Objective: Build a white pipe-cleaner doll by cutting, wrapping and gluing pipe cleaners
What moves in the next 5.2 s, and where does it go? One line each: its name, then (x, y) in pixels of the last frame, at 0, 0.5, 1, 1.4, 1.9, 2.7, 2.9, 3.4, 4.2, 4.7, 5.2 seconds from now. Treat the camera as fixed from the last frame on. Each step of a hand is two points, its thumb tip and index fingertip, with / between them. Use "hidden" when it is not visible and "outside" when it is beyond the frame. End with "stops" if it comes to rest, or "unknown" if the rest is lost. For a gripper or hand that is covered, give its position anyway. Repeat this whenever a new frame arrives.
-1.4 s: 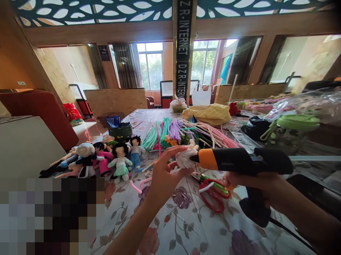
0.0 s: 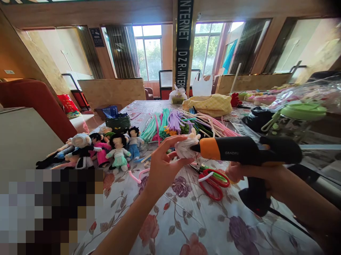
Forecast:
black and orange glue gun: (250, 157) (250, 156) (252, 155) (252, 155) (253, 154) (253, 154) (253, 154) (253, 153) stops
left hand: (195, 160)/(187, 139) (195, 160)/(187, 139) (196, 159)/(186, 139) (196, 160)/(185, 139) (196, 160)/(183, 140) (195, 161)/(180, 139) (196, 162)/(179, 140) (195, 160)/(178, 140) stops
right hand: (230, 169)/(236, 174) (229, 172)/(236, 176) (230, 171)/(236, 175) (232, 171)/(236, 174) (232, 171)/(240, 175) (233, 171)/(239, 174) (233, 171)/(239, 174) (234, 168)/(239, 173) (235, 166)/(246, 172) (235, 164)/(243, 170) (233, 164)/(237, 167)

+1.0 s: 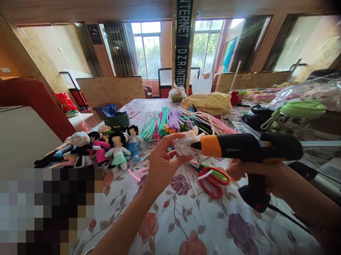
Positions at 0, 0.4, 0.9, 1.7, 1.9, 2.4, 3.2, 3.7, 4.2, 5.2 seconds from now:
left hand: (195, 157)/(185, 137) (195, 158)/(184, 137) (195, 158)/(182, 138) (195, 159)/(179, 137) (195, 160)/(179, 138) (195, 158)/(177, 138) stops
right hand: (230, 169)/(236, 172) (231, 168)/(235, 172) (232, 169)/(239, 173) (232, 168)/(238, 172) (232, 169)/(238, 172) (233, 166)/(238, 171) (234, 164)/(245, 170) (234, 162)/(242, 168) (233, 161)/(236, 165) (233, 161)/(235, 163)

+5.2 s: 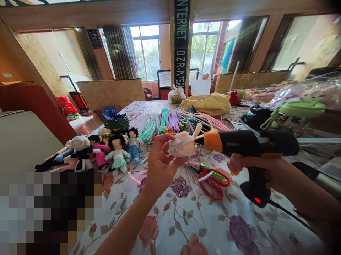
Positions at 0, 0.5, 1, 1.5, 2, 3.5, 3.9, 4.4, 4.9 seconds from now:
left hand: (193, 159)/(174, 141) (193, 160)/(176, 142) (192, 160)/(178, 141) (191, 159)/(179, 142) (190, 158)/(182, 141) (190, 158)/(186, 141) (190, 157)/(182, 140) (190, 157)/(179, 140) (189, 158)/(175, 139)

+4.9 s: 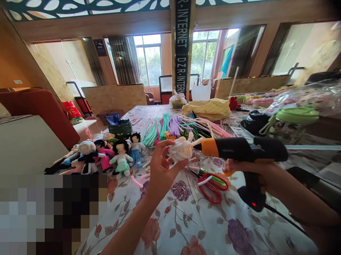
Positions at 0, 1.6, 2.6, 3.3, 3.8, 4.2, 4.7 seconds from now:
white pipe-cleaner doll: (182, 149) (165, 148) (174, 150) (195, 161) (200, 165) (201, 166) (203, 168)
black and orange glue gun: (245, 154) (254, 160) stops
short white pipe-cleaner piece: (205, 181) (205, 181) (203, 183) (219, 159) (210, 163) (209, 165) (212, 170)
left hand: (189, 162)/(176, 145) (169, 147)/(154, 149) (180, 152)/(165, 148) (205, 171)/(185, 155) (211, 181)/(194, 160) (212, 185)/(195, 161) (213, 188)/(198, 163)
right hand: (227, 165)/(228, 165) (244, 166)/(246, 165) (205, 180)/(204, 184) (218, 156)/(218, 161) (213, 165)/(213, 168) (218, 166)/(215, 170) (221, 168)/(218, 172)

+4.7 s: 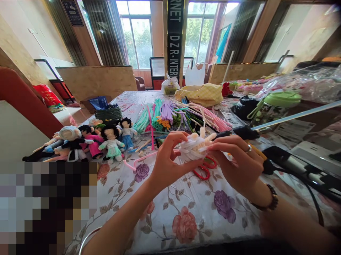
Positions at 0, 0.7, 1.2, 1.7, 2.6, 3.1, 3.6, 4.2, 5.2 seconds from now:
white pipe-cleaner doll: (194, 147) (195, 148) (194, 149) (193, 147) (189, 142) (188, 144) (188, 143) (188, 143) (190, 142)
left hand: (203, 165)/(189, 143) (203, 167)/(192, 144) (203, 166)/(196, 144) (200, 162)/(198, 142) (196, 156)/(190, 141) (194, 153)/(194, 142) (193, 153)/(193, 142) (193, 154)/(193, 142) (195, 155)/(195, 144)
right hand: (211, 147)/(208, 150) (216, 147)/(211, 151) (214, 148)/(207, 150) (213, 147)/(206, 149) (200, 149)/(201, 136) (199, 148)/(199, 137) (197, 150)/(197, 136) stops

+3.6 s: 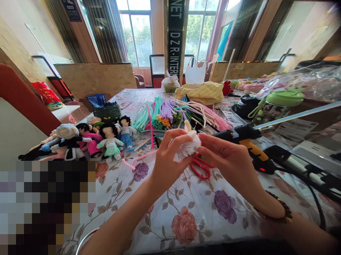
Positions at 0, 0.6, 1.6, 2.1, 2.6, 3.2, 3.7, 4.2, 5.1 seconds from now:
left hand: (193, 152)/(194, 141) (193, 153)/(194, 141) (196, 154)/(196, 143) (194, 155)/(195, 144) (192, 154)/(195, 143) (181, 142)/(177, 134) (177, 143)/(174, 134) (178, 146)/(175, 137) (196, 155)/(189, 139)
right hand: (198, 149)/(197, 135) (198, 148)/(197, 136) (198, 148)/(198, 133) (198, 150)/(199, 134) (197, 151)/(198, 134) (195, 153)/(199, 133) (195, 158)/(195, 137) (192, 163)/(197, 133) (201, 149)/(199, 132)

